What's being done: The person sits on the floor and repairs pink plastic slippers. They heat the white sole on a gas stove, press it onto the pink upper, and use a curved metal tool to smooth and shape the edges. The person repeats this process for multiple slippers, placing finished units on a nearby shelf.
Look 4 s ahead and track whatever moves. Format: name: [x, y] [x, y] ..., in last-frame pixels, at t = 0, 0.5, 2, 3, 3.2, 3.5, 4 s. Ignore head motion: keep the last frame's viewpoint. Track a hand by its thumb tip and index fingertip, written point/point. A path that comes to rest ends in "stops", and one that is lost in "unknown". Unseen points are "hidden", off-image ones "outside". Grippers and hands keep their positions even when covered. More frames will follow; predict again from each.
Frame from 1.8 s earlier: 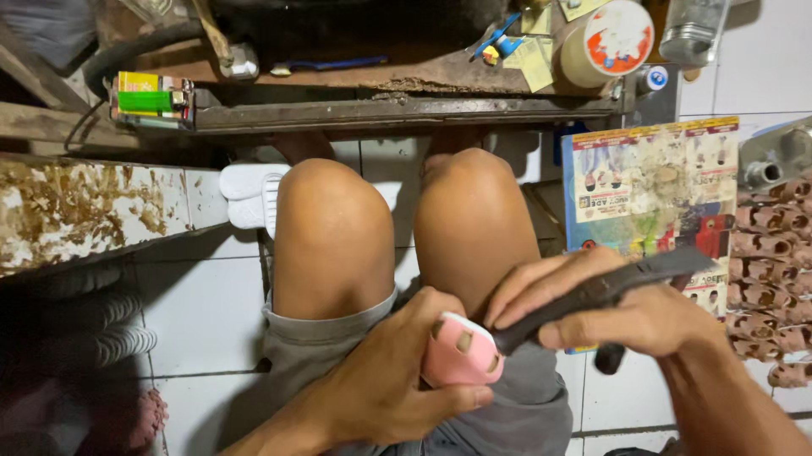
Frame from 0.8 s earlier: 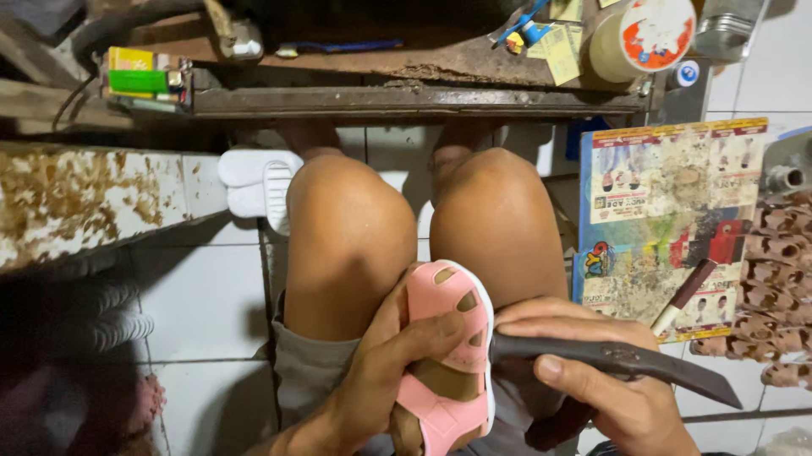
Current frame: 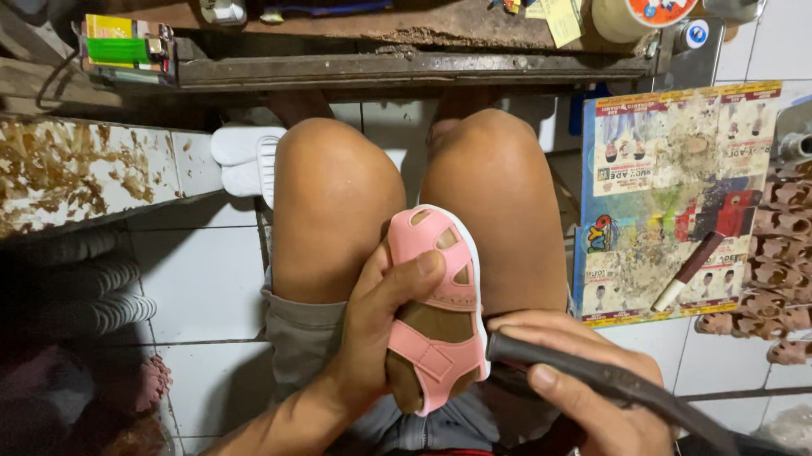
pink closed-toe sandal with white sole: [435, 308] [421, 270] [426, 250] [459, 257] [468, 255] [469, 260] [427, 282]
curved dark metal hammer-like tool: [615, 381] [582, 337] [628, 250] [655, 218] [679, 211] [676, 190] [619, 286]
left hand: [431, 258]/[455, 258] [432, 246]/[433, 222] [457, 248]/[444, 219] [489, 294]/[462, 240] [494, 291]/[478, 243] [492, 296]/[468, 244] [436, 235]/[453, 220]
right hand: [541, 376]/[511, 339] [502, 338]/[478, 303] [540, 263]/[509, 235] [576, 260]/[529, 238] [573, 259]/[525, 237] [569, 257]/[526, 255] [543, 298]/[513, 261]

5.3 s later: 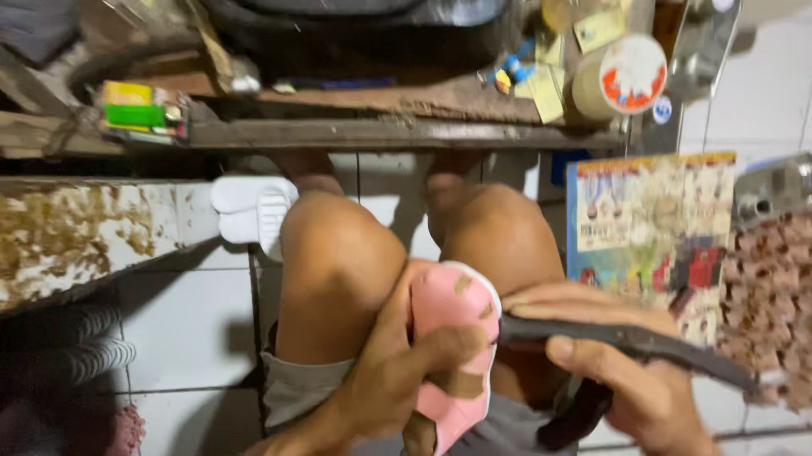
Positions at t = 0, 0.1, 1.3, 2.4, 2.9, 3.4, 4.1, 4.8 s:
pink closed-toe sandal with white sole: [453, 348] [459, 359] outside [454, 372] [442, 356] [430, 323] [447, 310] [437, 380]
curved dark metal hammer-like tool: [631, 341] [636, 346] [770, 408] outside outside [631, 416] [628, 356] [611, 419]
left hand: [477, 332]/[465, 292] [492, 356]/[473, 304] outside [474, 359]/[411, 286] [460, 346]/[390, 273] [471, 331]/[378, 244] [491, 338]/[420, 240] [442, 390]/[439, 283]
right hand: [559, 340]/[524, 304] [574, 350]/[533, 314] [676, 425]/[614, 384] outside/[562, 404] [579, 453]/[536, 395] [565, 404]/[523, 364] [552, 369]/[516, 340] [535, 415]/[509, 382]

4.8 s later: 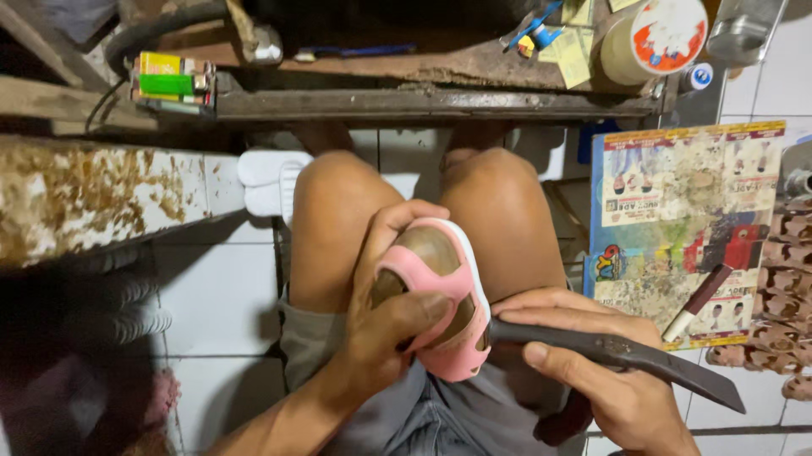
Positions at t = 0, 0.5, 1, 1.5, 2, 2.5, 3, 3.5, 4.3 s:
pink closed-toe sandal with white sole: [435, 298] [428, 264] [435, 302] [435, 264] [507, 336] [596, 402] outside outside outside
curved dark metal hammer-like tool: [614, 348] [606, 287] [618, 319] [622, 279] [638, 233] [643, 278] stops
left hand: [438, 300]/[441, 210] [440, 273]/[445, 206] [431, 291]/[452, 226] [456, 280]/[472, 219] [555, 437]/[511, 248] outside/[607, 308] outside outside/[583, 391] outside/[672, 388]
right hand: [538, 348]/[514, 320] [516, 295]/[487, 274] [532, 331]/[503, 302] [518, 280]/[492, 256] [617, 234]/[629, 208] outside/[654, 374] outside/[573, 378] outside/[585, 383] outside

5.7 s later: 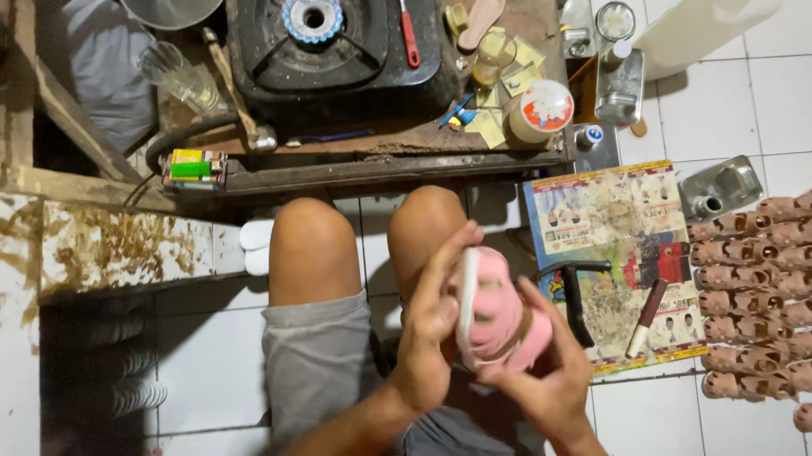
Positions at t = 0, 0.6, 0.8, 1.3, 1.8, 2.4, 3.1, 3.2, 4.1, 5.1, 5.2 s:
pink closed-toe sandal with white sole: [499, 312] [515, 319] [505, 294] [594, 197] [597, 201] [605, 170] [312, 321] [291, 333] outside outside outside
pink sandal upper on a brown last: hidden hidden hidden hidden hidden hidden hidden hidden outside outside [228, 451]
left hand: [449, 300]/[472, 231] [502, 351]/[474, 275] [501, 312]/[481, 255] [475, 288]/[470, 246] [461, 285]/[463, 255] [471, 289]/[470, 256] [284, 367]/[272, 245] [256, 382]/[238, 260] outside outside outside
right hand: [482, 374]/[524, 287] [527, 327]/[551, 325] [529, 312]/[548, 285] [577, 216]/[615, 215] [589, 209]/[599, 214] [630, 211]/[575, 194] [400, 327]/[357, 272] [375, 332]/[336, 279] outside [177, 435]/[162, 421] [205, 389]/[184, 386]

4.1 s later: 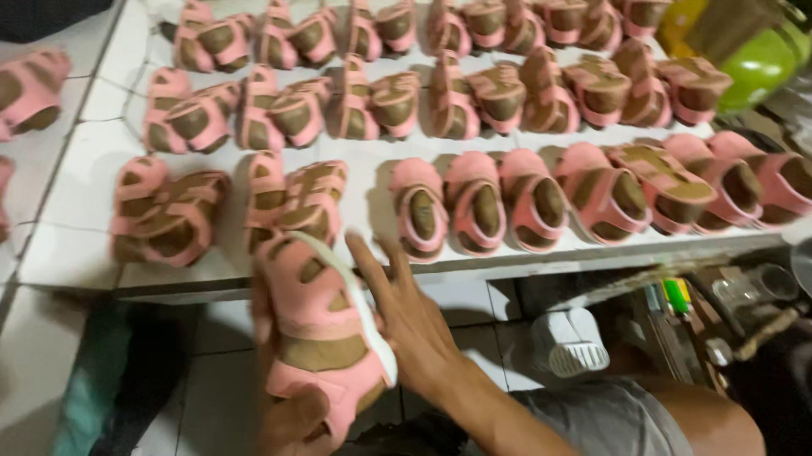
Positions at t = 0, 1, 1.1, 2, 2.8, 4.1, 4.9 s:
pink closed-toe sandal with white sole: [322, 336] [359, 205] [379, 204] hidden hidden hidden hidden
pink sandal upper on a brown last: [312, 203] outside outside outside outside outside outside
white ribbed sole: [579, 358] [579, 358] [579, 358] [584, 357] [606, 339] outside outside
left hand: [301, 384]/[301, 263] [364, 204]/[333, 161] [407, 226]/[387, 190] [651, 358]/[640, 344] [713, 358]/[710, 351] outside outside
right hand: [365, 327]/[359, 242] [670, 442]/[630, 399] outside/[671, 421] outside outside outside outside

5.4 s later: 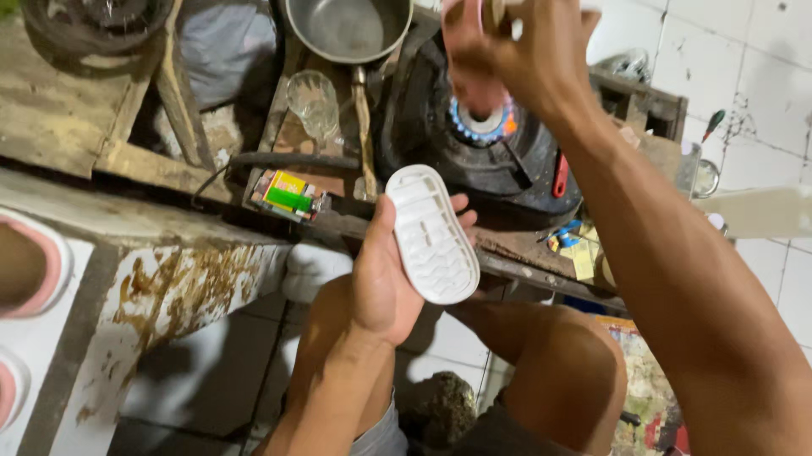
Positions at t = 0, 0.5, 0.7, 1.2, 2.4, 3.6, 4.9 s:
pink sandal upper on a brown last: [477, 53] [483, 104] [497, 125] [444, 65] [610, 320] outside outside
white ribbed sole: [433, 234] [443, 242] [453, 250] [422, 234] [443, 309] outside outside
left hand: [378, 202]/[435, 183] [387, 207]/[450, 190] [399, 213]/[458, 197] [376, 202]/[421, 182] [401, 277]/[431, 227] outside outside
right hand: [464, 43]/[488, 29] [462, 91]/[472, 76] [475, 95]/[501, 95] [434, 36]/[451, 32] [675, 311]/[609, 269] outside outside

